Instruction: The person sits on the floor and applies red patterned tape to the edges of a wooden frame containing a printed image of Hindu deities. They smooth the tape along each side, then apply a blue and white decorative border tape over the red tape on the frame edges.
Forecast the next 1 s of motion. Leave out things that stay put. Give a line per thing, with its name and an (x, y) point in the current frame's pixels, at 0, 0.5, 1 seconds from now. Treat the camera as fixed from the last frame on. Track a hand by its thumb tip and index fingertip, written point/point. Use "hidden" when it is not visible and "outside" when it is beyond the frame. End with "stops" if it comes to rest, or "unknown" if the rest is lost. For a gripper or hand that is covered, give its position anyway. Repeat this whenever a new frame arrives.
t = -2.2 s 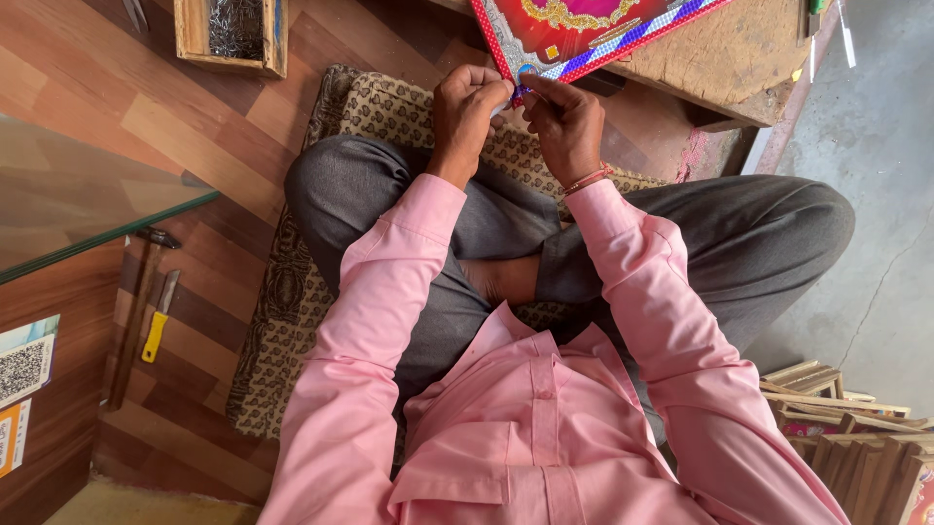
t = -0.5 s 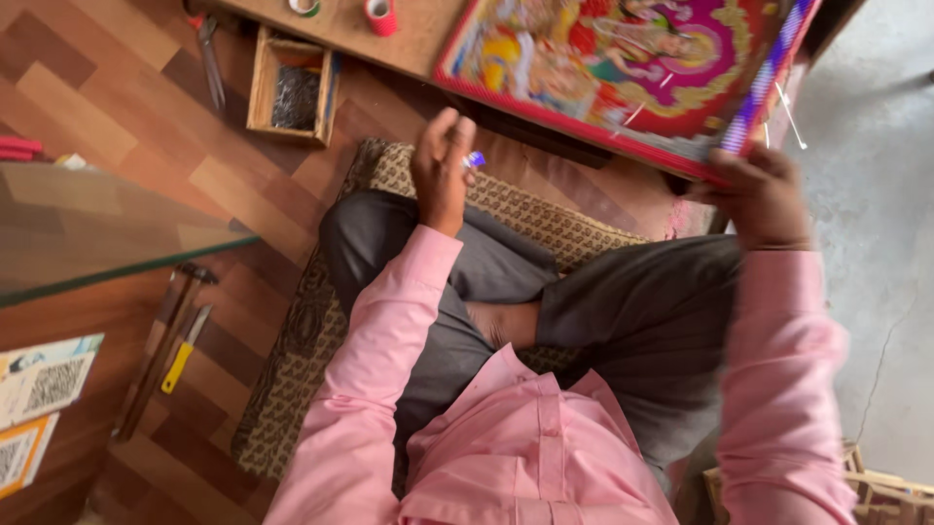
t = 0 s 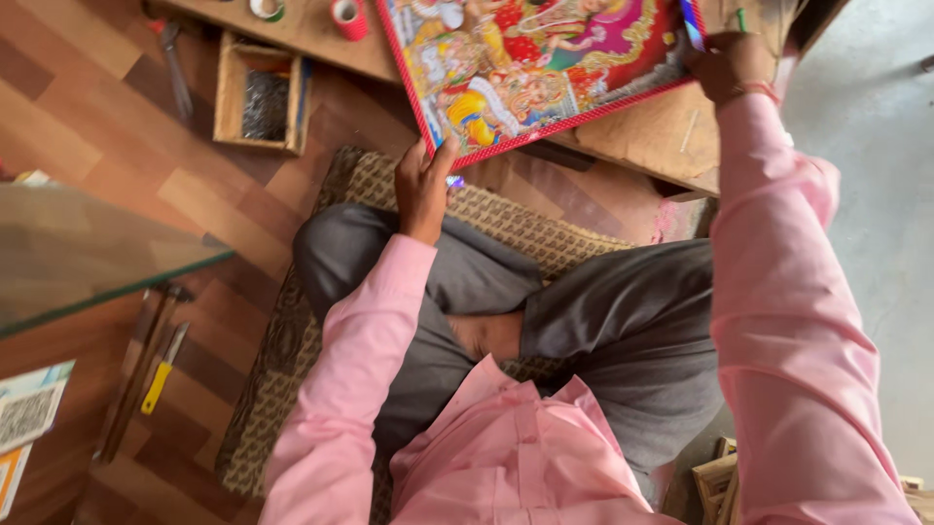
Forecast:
red-edged framed deity picture: (537, 51) (511, 68) (511, 68)
blue and white tape roll: (454, 182) (463, 182) (485, 191)
left hand: (449, 138)/(453, 139) (494, 183)/(442, 115) (524, 211)/(463, 116)
right hand: (682, 56)/(696, 47) (577, 134)/(572, 122) (520, 188)/(508, 174)

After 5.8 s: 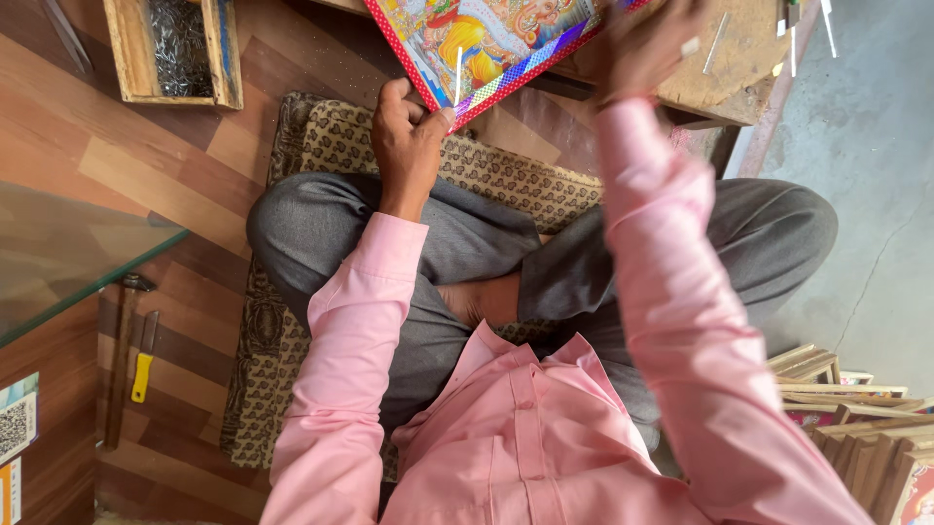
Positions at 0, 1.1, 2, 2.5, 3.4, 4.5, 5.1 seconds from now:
red-edged framed deity picture: (489, 36) (490, 17) (506, 37) (510, 32) outside (525, 20) (525, 20)
blue and white tape roll: (425, 122) (441, 127) (466, 127) (440, 111) (452, 135) (486, 139) (488, 140)
thin metal cutting blade: (715, 44) (668, 41) (486, 110) (551, 90) (696, 46) stops
left hand: (448, 114)/(417, 85) (470, 119)/(445, 100) (467, 100)/(470, 91) (439, 78)/(449, 80) (446, 90)/(445, 88) (523, 148)/(465, 52) (546, 185)/(504, 71)
right hand: outside (672, 57)/(670, 59) (497, 108)/(486, 90) (515, 113)/(502, 96) (562, 103)/(576, 65) (527, 124)/(510, 115) (515, 146)/(493, 137)

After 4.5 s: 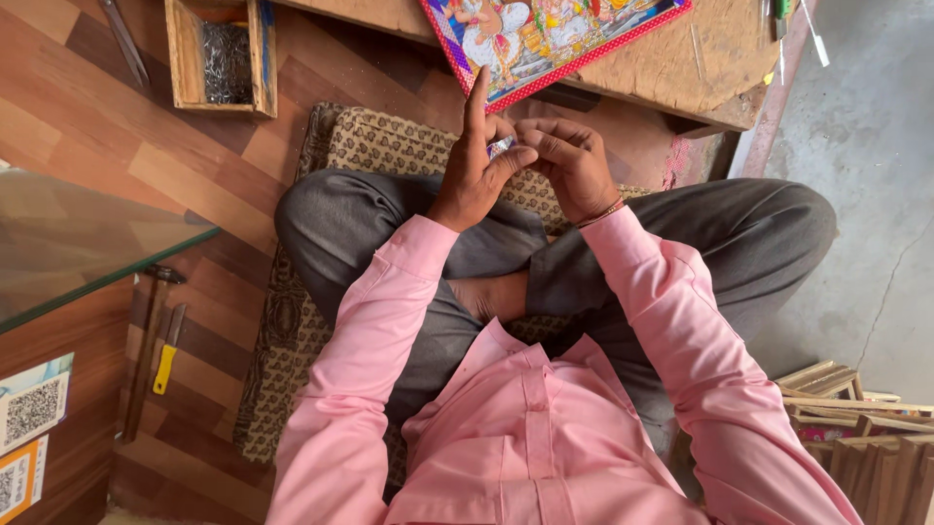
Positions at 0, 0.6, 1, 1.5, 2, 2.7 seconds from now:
red-edged framed deity picture: (547, 26) (547, 26) (547, 26) (547, 26) (547, 26) (527, 18)
blue and white tape roll: (501, 147) (503, 149) (504, 150) (506, 151) (500, 138) (456, 131)
left hand: (535, 153)/(479, 67) (558, 186)/(516, 82) (557, 186)/(515, 90) (529, 148)/(498, 91) (515, 132)/(507, 140) (480, 118)/(465, 115)
right hand: (538, 133)/(523, 126) (528, 154)/(508, 147) (528, 149)/(512, 150) (538, 139)/(531, 140) (586, 96)/(588, 89) (672, 13)/(675, 21)

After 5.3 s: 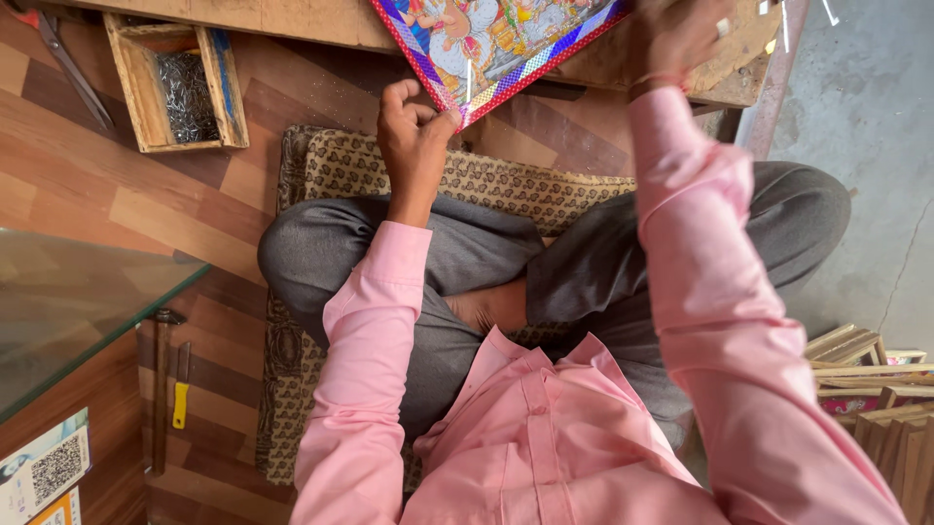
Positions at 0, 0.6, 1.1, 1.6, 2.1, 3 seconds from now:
red-edged framed deity picture: (489, 29) (488, 13) (489, 12) (508, 17) (508, 19) outside
blue and white tape roll: hidden hidden hidden (440, 119) (439, 114) (398, 66)
left hand: (455, 112)/(422, 87) (453, 110)/(420, 92) (447, 110)/(425, 95) (435, 104)/(438, 105) (430, 98)/(441, 93) (386, 59)/(383, 36)
right hand: (610, 1)/outside (618, 36)/(640, 30) (668, 37)/(681, 35) (466, 110)/(459, 92) (460, 109)/(452, 93) (611, 22)/outside

